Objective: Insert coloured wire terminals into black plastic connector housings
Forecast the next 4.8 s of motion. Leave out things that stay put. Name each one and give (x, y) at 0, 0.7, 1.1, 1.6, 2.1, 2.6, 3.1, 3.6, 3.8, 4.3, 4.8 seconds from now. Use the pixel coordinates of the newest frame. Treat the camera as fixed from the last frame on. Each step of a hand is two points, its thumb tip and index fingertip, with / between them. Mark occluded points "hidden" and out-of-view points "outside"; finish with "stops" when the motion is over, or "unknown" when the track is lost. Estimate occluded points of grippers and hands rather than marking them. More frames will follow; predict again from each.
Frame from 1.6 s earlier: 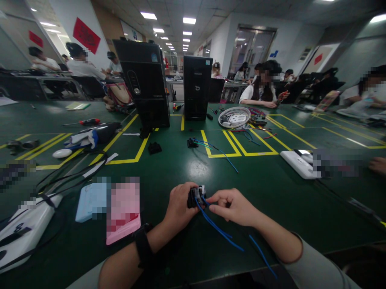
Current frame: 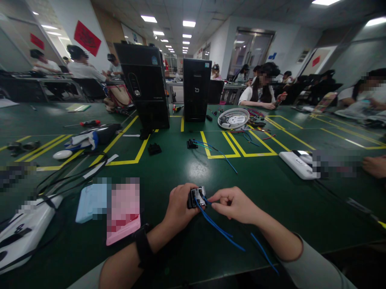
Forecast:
right hand: (213, 207)/(208, 205) (212, 210)/(207, 206) (213, 210)/(208, 206) (211, 215)/(204, 213) (212, 208)/(208, 205) (212, 206)/(208, 203) (212, 208)/(206, 205) (210, 209)/(206, 205) (213, 207)/(208, 205) (212, 205)/(206, 199) (211, 209)/(206, 205)

